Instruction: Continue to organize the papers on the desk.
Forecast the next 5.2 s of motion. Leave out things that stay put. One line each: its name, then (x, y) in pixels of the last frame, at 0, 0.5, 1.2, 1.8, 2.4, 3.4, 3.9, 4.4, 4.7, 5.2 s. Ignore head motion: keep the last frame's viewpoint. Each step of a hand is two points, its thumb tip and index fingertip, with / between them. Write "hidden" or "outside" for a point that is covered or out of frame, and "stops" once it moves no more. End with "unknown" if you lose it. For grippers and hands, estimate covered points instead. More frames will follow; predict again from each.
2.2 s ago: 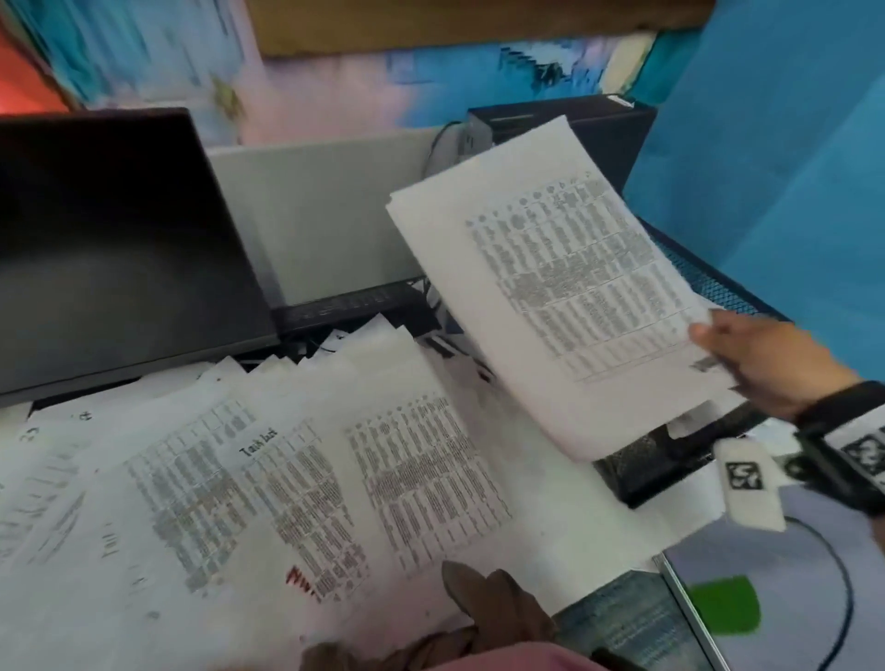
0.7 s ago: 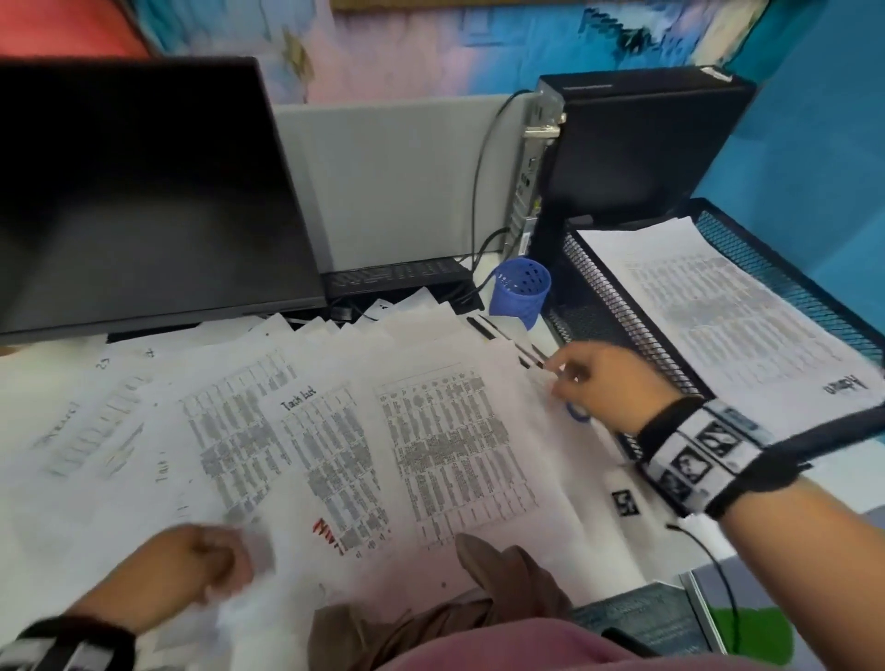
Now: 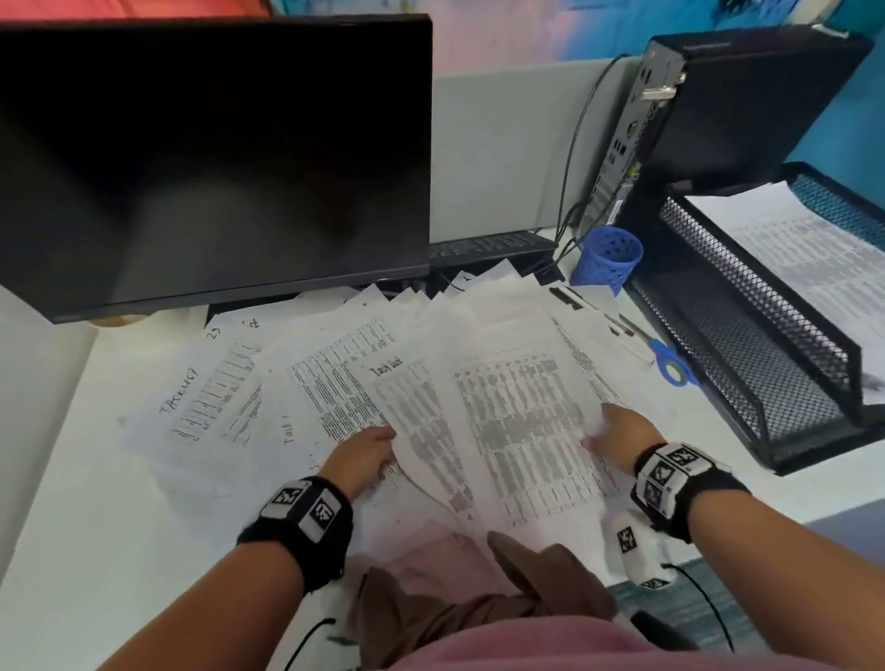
paper stack with printed tables: (519, 432) (456, 442) (443, 475) (428, 435) (416, 411) (412, 449) (433, 428) (439, 504) (424, 487) (407, 435)
left hand: (393, 457)/(400, 444) (421, 425)/(362, 415) (402, 466)/(392, 455) (376, 425)/(368, 415) (362, 410)/(315, 367) (356, 448)/(356, 433) (363, 427)/(354, 402) (378, 502)/(392, 498) (367, 510)/(373, 480) (337, 426)/(339, 408)
right hand: (585, 437)/(600, 412) (518, 442)/(516, 444) (615, 401)/(624, 388) (638, 397)/(632, 394) (596, 426)/(589, 415) (607, 399)/(606, 414) (542, 412)/(538, 410) (479, 403)/(499, 388) (515, 407)/(513, 397) (537, 423)/(530, 415)

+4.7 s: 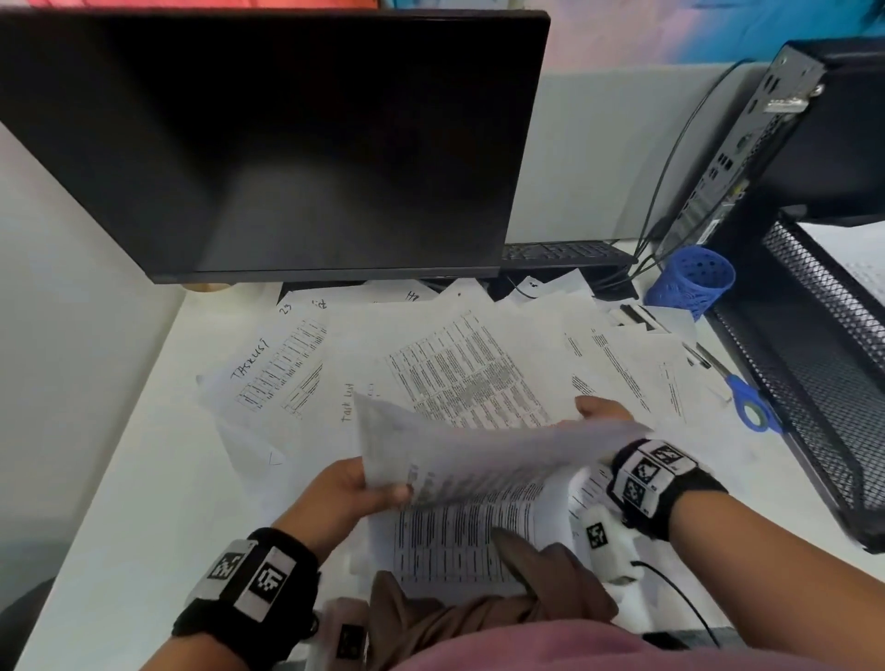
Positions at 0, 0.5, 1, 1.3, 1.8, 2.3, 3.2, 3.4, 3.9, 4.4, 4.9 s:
paper stack with printed tables: (470, 491) (457, 436) (446, 413) (444, 446) (447, 482) (442, 523) (438, 492) (440, 470) (469, 411) (492, 445) (468, 454)
left hand: (419, 508)/(424, 477) (394, 418)/(397, 400) (370, 380)/(375, 377) (390, 382)/(420, 387) (421, 431)/(412, 413) (395, 489)/(410, 475) (381, 460)/(383, 442) (360, 429)/(362, 421) (394, 389)/(393, 381) (422, 407)/(418, 389) (405, 426)/(402, 408)
right hand: (570, 425)/(570, 414) (595, 447)/(589, 437) (627, 379)/(616, 378) (608, 338)/(599, 340) (580, 367)/(555, 381) (591, 446)/(628, 395) (686, 402)/(699, 411) (689, 398)/(691, 402) (607, 408)/(602, 407) (573, 490)/(581, 472) (597, 440)/(576, 445)

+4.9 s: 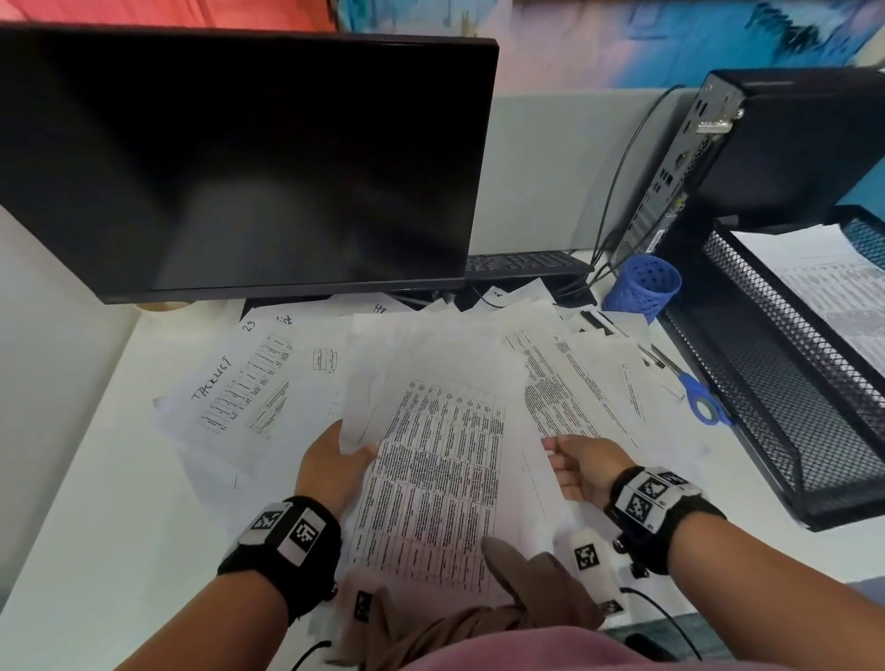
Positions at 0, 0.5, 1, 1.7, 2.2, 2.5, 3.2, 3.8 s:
paper stack with printed tables: (440, 463) (398, 416) (400, 471) (399, 422) (442, 275) (457, 344) (456, 365) (463, 348)
left hand: (376, 439)/(373, 421) (316, 405)/(323, 383) (331, 435)/(344, 378) (322, 371)/(328, 366) (327, 332)/(327, 296) (370, 337)/(365, 310) (389, 365)/(378, 327) (364, 353)/(355, 326)
right hand: (564, 442)/(544, 448) (516, 461)/(522, 457) (552, 353)/(539, 348) (533, 419)/(539, 356) (556, 311)/(569, 275) (545, 319)/(563, 278) (574, 271)/(581, 207) (567, 332)/(578, 291)

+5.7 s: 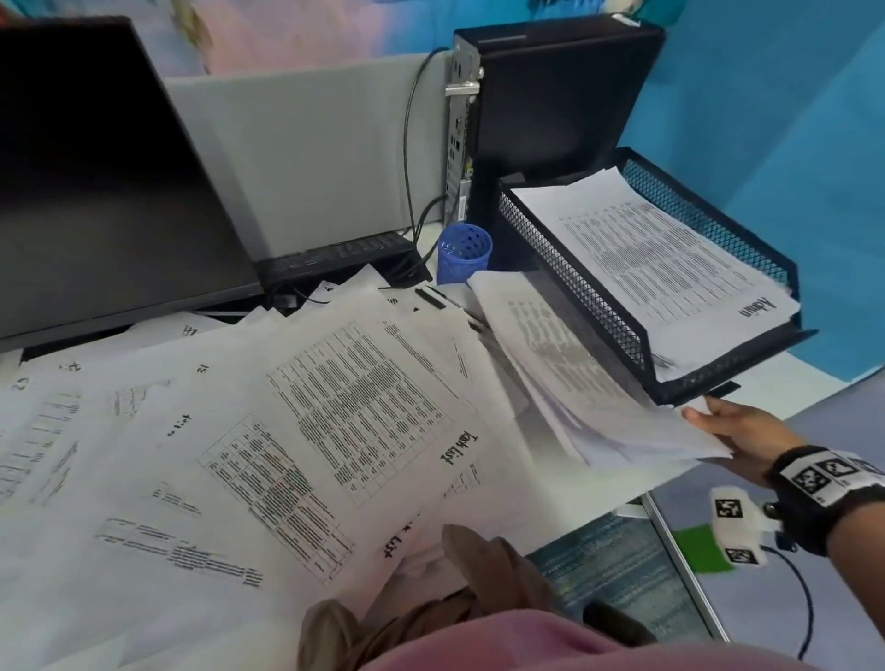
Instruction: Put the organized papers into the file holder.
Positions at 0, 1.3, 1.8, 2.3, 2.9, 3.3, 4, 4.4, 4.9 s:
paper stack marked Task list: (362, 408) (362, 408) (362, 408) (362, 408) (343, 433) (263, 498) (254, 488) (242, 482) (203, 471)

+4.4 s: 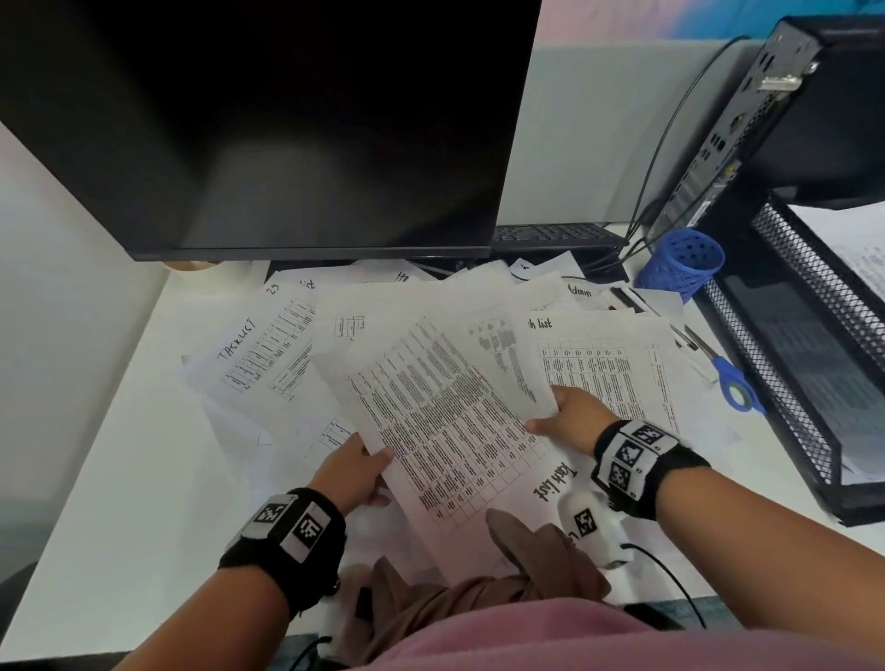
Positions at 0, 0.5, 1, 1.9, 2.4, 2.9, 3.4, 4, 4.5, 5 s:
paper stack marked Task list: (445, 426) (436, 407) (451, 499) (427, 516) (399, 529) (398, 497) (376, 385) (430, 226) (475, 244) (493, 321)
left hand: (393, 446)/(397, 449) (406, 437)/(396, 398) (399, 509)/(390, 490) (389, 531)/(374, 519) (346, 542)/(353, 534) (350, 529)/(357, 492) (343, 416)/(329, 376) (384, 294)/(341, 247) (415, 305)/(380, 294) (463, 338)/(443, 283)
right hand: (523, 424)/(523, 404) (502, 454)/(517, 418) (615, 402)/(650, 381) (509, 380)/(507, 352) (494, 384)/(505, 336) (472, 348)/(477, 352) (520, 296)/(515, 297) (551, 266)/(564, 228) (588, 264)/(591, 229) (591, 229)/(659, 145)

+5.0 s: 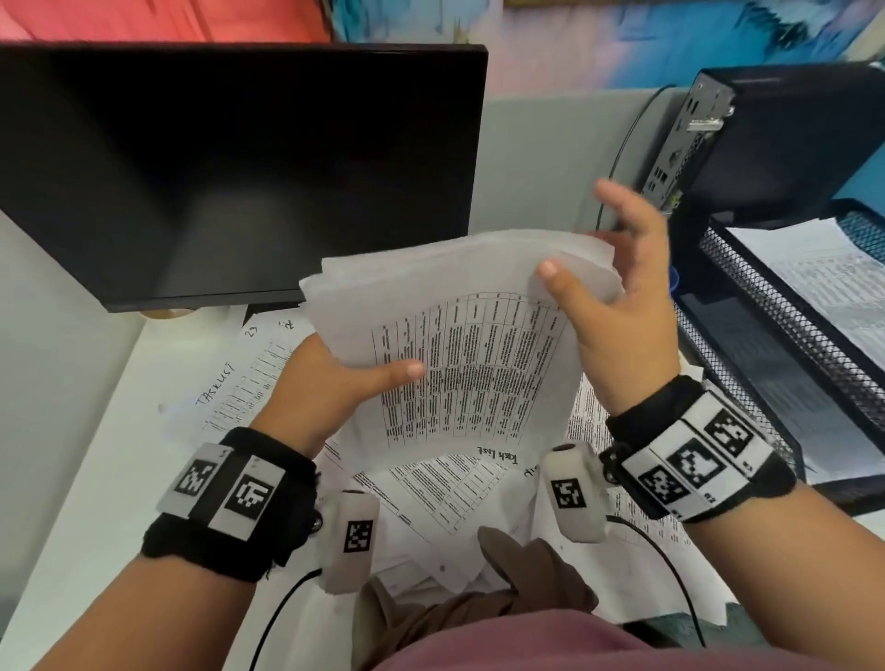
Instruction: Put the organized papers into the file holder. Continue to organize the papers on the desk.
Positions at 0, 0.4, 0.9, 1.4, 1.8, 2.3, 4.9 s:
paper stack marked Task list: (463, 353) (448, 356) (450, 320) (426, 335) (472, 366) hidden (781, 403)
left hand: (434, 372)/(414, 320) (381, 359)/(382, 338) (381, 340)/(373, 320) (383, 371)/(368, 343) (435, 381)/(434, 359) unknown
right hand: (542, 266)/(592, 192) (548, 263)/(566, 211) (565, 282)/(571, 240) (525, 387)/(519, 364) (596, 455)/(578, 436) unknown

